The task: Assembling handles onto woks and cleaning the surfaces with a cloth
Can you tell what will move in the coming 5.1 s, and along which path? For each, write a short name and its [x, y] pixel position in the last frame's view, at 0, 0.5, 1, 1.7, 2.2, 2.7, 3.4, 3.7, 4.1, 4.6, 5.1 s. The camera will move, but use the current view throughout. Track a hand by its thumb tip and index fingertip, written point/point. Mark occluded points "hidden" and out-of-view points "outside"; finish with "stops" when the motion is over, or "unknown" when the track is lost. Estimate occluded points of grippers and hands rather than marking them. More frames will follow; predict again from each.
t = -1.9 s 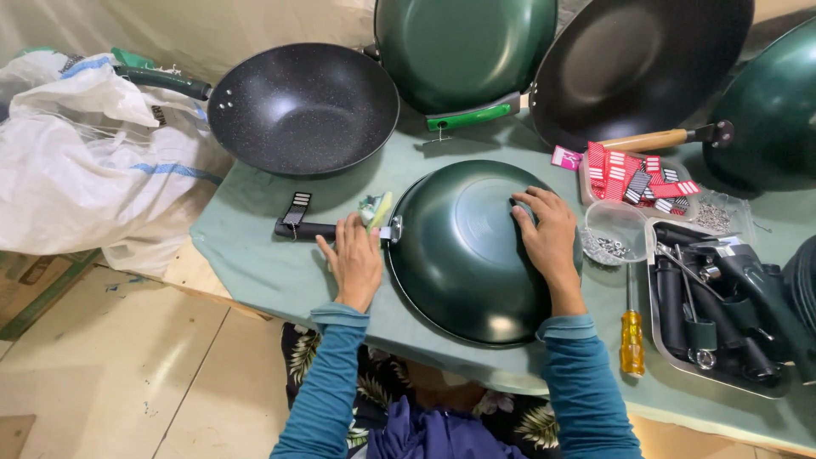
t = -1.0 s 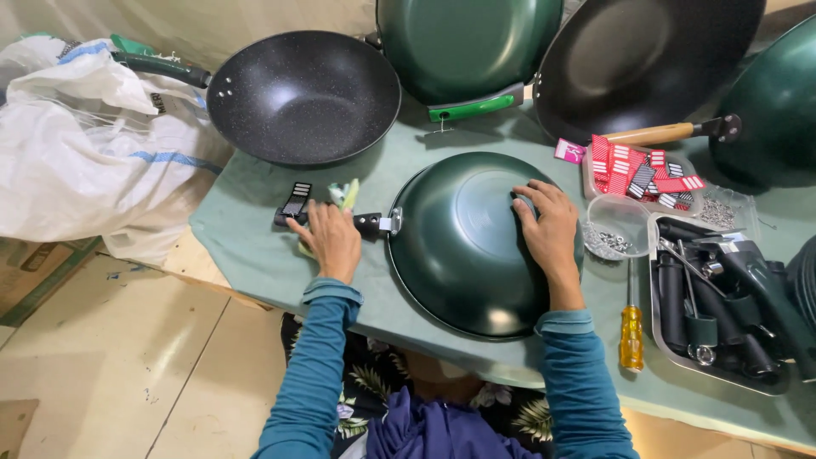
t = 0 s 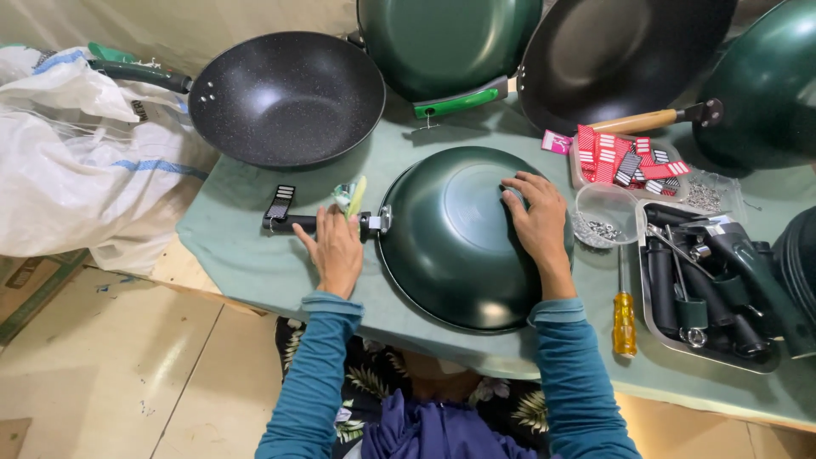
green and yellow patterned cloth: [347, 204] [362, 208] [383, 221] [403, 160] [435, 211] [415, 148] [429, 145] [447, 172] [449, 140] [453, 171] [432, 166]
left hand: [352, 216]/[341, 208] [364, 226]/[349, 212] [386, 238]/[374, 219] [408, 164]/[403, 167] [449, 237]/[428, 202] [421, 156]/[409, 156] [442, 144]/[424, 150] [476, 182]/[454, 150] [466, 145]/[439, 146] [482, 179]/[462, 147] [477, 184]/[450, 124]
right hand: [507, 191]/[504, 181] [507, 189]/[504, 179] [508, 187]/[504, 178] [506, 189]/[502, 179] [508, 189]/[503, 179] [513, 184]/[504, 176] [517, 180]/[510, 175] [520, 177]/[511, 174] [523, 180]/[514, 177] [526, 178]/[516, 173] [459, 146]/[455, 146]

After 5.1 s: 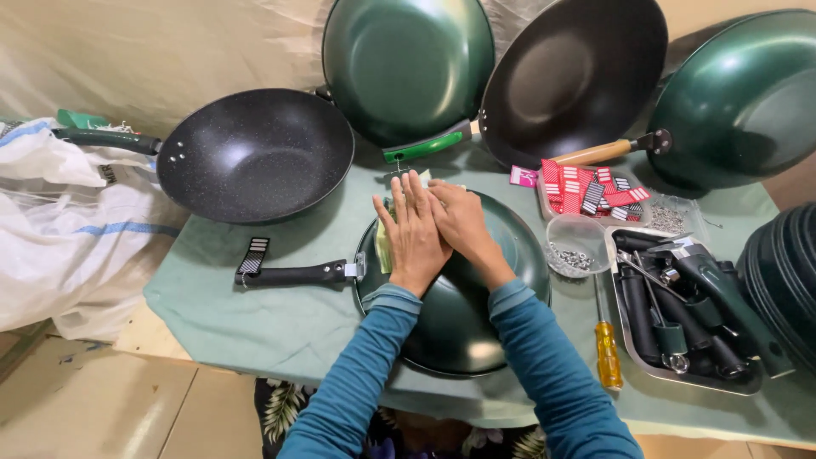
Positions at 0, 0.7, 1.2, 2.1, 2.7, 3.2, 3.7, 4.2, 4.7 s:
green and yellow patterned cloth: [400, 214] [451, 202] [444, 202] [501, 247] [502, 294] [479, 230] [465, 214] [481, 276] [499, 307]
left hand: [446, 228]/[413, 175] [442, 221]/[424, 174] [420, 215]/[406, 184] [438, 207]/[422, 198] [438, 207]/[422, 197] [437, 204]/[422, 196] [428, 196]/[422, 195] [431, 200]/[420, 203] [426, 196]/[417, 210]
right hand: [426, 193]/[422, 192] [460, 178]/[457, 179] [424, 187]/[433, 180] [500, 243]/[516, 221] [496, 297]/[513, 269] [472, 229]/[478, 206] [444, 213]/[447, 194] [454, 283]/[460, 253] [490, 314]/[513, 283]

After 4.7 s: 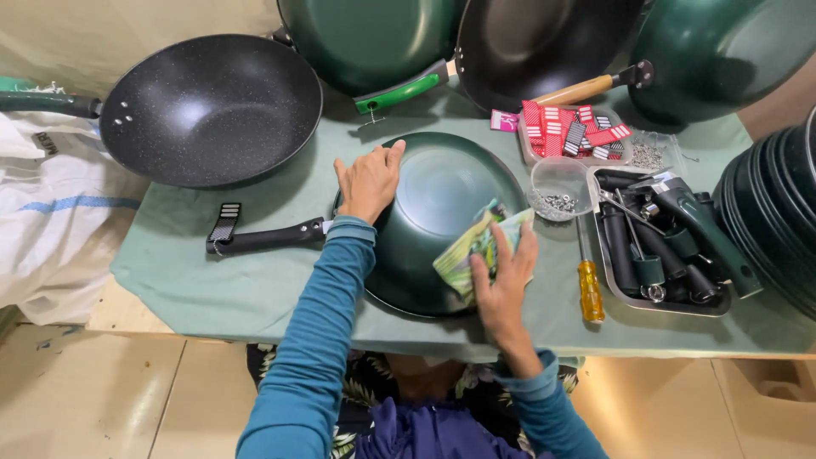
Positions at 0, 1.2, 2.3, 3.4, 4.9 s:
green and yellow patterned cloth: [479, 251] [471, 225] [476, 229] [401, 246] [406, 182]
left hand: [399, 143]/[392, 160] [397, 143]/[388, 153] [401, 139]/[388, 155] [400, 129]/[393, 155] [387, 124]/[376, 121]
right hand: [471, 258]/[493, 226] [453, 230]/[463, 202] [465, 238]/[475, 212] [382, 276]/[368, 239] [417, 157]/[417, 130]

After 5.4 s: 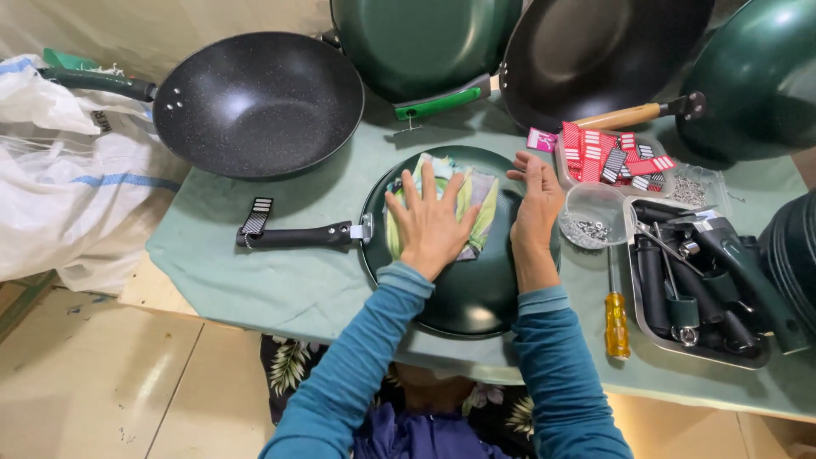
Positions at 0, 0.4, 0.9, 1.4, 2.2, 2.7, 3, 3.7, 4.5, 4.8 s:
green and yellow patterned cloth: [444, 207] [401, 197] [402, 238] [404, 191] [417, 176] [439, 234] [422, 182] [451, 280] [439, 167] [480, 185]
left hand: [479, 206]/[459, 176] [406, 187]/[392, 172] [404, 238]/[392, 209] [408, 183]/[396, 165] [421, 169]/[408, 156] [459, 238]/[449, 204] [434, 179]/[422, 156] [477, 305]/[475, 267] [455, 153]/[437, 146] [423, 150]/[432, 123]
right hand: [538, 157]/[522, 152] [520, 163]/[510, 158] [514, 166]/[505, 158] [514, 164]/[503, 159] [520, 164]/[508, 159] [538, 164]/[524, 156] [537, 162]/[522, 156] [547, 168]/[530, 158] [537, 168]/[525, 158] [453, 185]/[454, 165]

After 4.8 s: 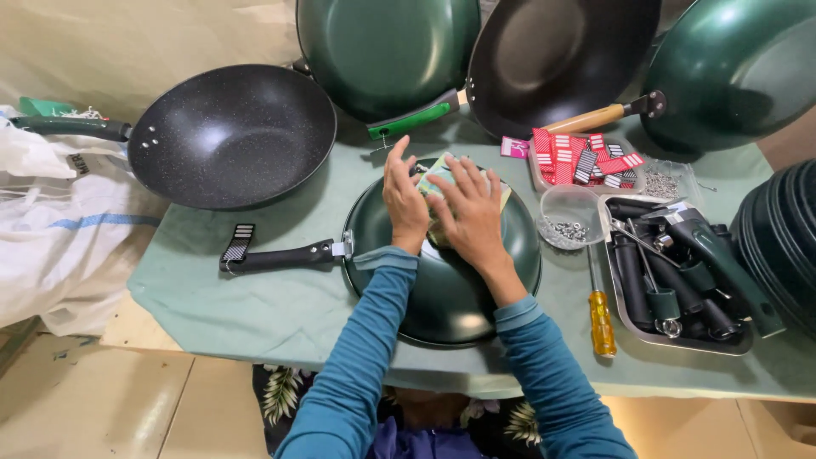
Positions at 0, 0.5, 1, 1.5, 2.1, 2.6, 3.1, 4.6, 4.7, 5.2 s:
green and yellow patterned cloth: [456, 194] [453, 178] [494, 237] [463, 187] [498, 240] [479, 278] [463, 211] [390, 203] [371, 197] [331, 219]
left hand: [398, 165]/[405, 138] [383, 161]/[389, 140] [383, 162]/[392, 147] [378, 163]/[389, 148] [380, 164]/[392, 151] [383, 164]/[396, 152] [382, 163]/[397, 155] [400, 220]/[398, 198] [369, 216]/[369, 195] [325, 241]/[324, 216]
right hand: [430, 196]/[429, 177] [436, 168]/[438, 155] [464, 245]/[468, 219] [431, 190]/[430, 170] [479, 249]/[484, 222] [443, 303]/[454, 270] [417, 233]/[421, 204] [501, 172]/[494, 160] [499, 173]/[492, 161] [494, 177]/[485, 166]

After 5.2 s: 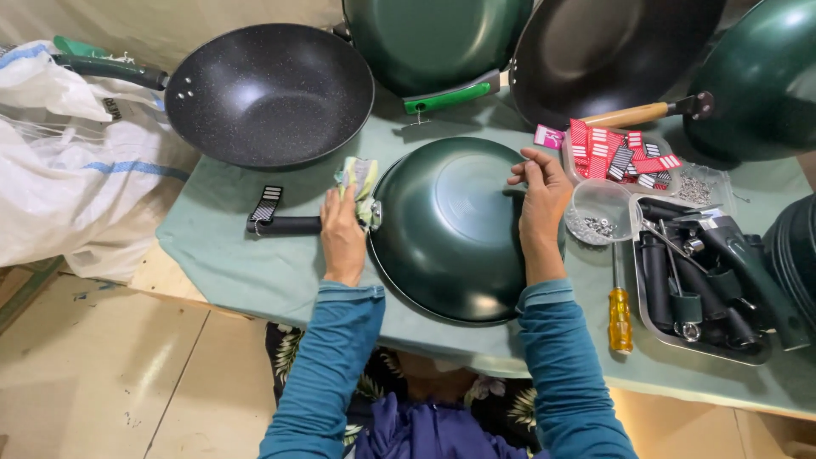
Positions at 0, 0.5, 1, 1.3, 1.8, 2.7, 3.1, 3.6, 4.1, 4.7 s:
green and yellow patterned cloth: [358, 189] [323, 199] [283, 203] [374, 206] [482, 197] [464, 230] [529, 214] [418, 156] [479, 110] [608, 124]
green wok with black handle and striped tag: [464, 229] [464, 229] [464, 229] [464, 229] [464, 229] [462, 229] [460, 232] [473, 216] [480, 218] [503, 213]
left hand: [350, 210]/[352, 185] [320, 220]/[321, 196] [279, 223]/[279, 200] [376, 229]/[377, 207] [483, 209]/[473, 135] [378, 172]/[369, 185] [358, 192]/[363, 204] [368, 186]/[359, 188] [350, 181]/[358, 192] [386, 161]/[387, 173]
right hand: [531, 162]/[524, 151] [529, 162]/[523, 150] [527, 163]/[519, 152] [526, 163]/[518, 151] [475, 180]/[465, 158] [426, 241]/[426, 208] [537, 213]/[547, 188] [362, 187]/[352, 170] [455, 87]/[455, 80] [601, 119]/[601, 120]

